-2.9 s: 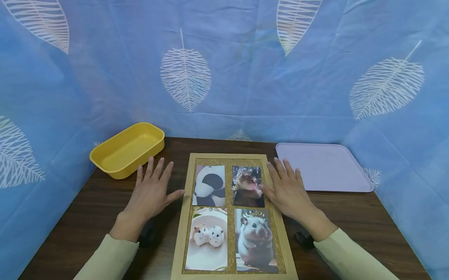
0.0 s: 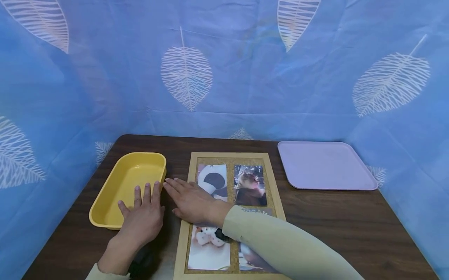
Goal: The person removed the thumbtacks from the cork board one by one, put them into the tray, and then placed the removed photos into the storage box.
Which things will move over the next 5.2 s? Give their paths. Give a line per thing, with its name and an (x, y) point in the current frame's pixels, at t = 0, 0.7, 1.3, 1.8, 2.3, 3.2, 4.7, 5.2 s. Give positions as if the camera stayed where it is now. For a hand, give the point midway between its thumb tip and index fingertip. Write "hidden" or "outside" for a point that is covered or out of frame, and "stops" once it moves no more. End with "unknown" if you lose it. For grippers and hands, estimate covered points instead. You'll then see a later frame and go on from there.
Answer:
yellow plastic storage box: (129, 190) (118, 195) stops
lavender plastic tray: (326, 165) (326, 165) (326, 165) (326, 165) (326, 165) (328, 166) (334, 187) (334, 188)
left hand: (166, 196) (157, 202) (196, 188) (222, 191) (232, 193) (303, 195) (310, 226) (309, 223)
right hand: (173, 197) (182, 198) (218, 180) (273, 171) (300, 175) (316, 187) (323, 210) (323, 208)

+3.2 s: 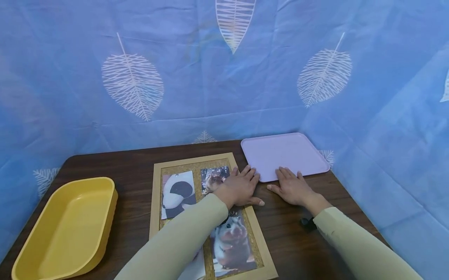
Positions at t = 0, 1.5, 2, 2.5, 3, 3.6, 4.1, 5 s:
lavender plastic tray: (285, 156) (293, 176) stops
left hand: (267, 188) (275, 216) (274, 213) (238, 192) (187, 184) (179, 187) unknown
right hand: (278, 178) (285, 199) (285, 196) (272, 182) (242, 175) (211, 173) (196, 171) (182, 169)

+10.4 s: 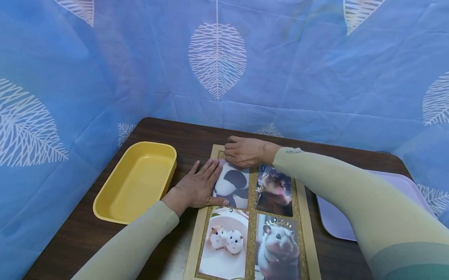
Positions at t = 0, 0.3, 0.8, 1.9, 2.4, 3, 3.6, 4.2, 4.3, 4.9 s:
small metal thumbtack: hidden hidden hidden hidden hidden hidden (271, 164) (304, 167) (309, 168) (340, 179)
right hand: (236, 161) (236, 161) (236, 161) (237, 159) (240, 158) (250, 156) (280, 157) (316, 164) (322, 165) (352, 177)

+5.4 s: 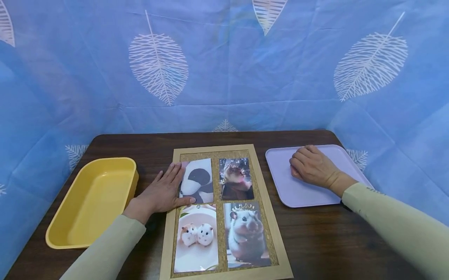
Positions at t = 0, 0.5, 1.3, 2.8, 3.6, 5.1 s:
right hand: (299, 163) (299, 166) (296, 167) (251, 162) (218, 180) (213, 190)

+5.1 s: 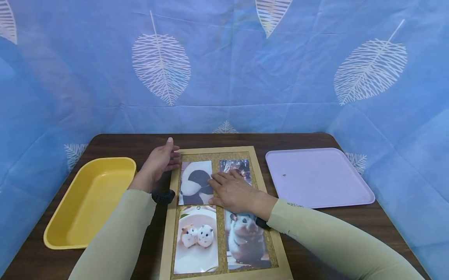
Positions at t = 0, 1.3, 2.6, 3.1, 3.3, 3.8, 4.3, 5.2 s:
panda photo: (196, 183) (196, 182) (196, 181) (196, 180) (195, 177) (196, 173) (196, 172) (177, 169)
left hand: (181, 143) (193, 153) (193, 168) (192, 167) (191, 165) (192, 163) (192, 159) (174, 154)
right hand: (214, 191) (213, 191) (213, 190) (213, 190) (217, 188) (233, 189) (240, 191) (247, 195)

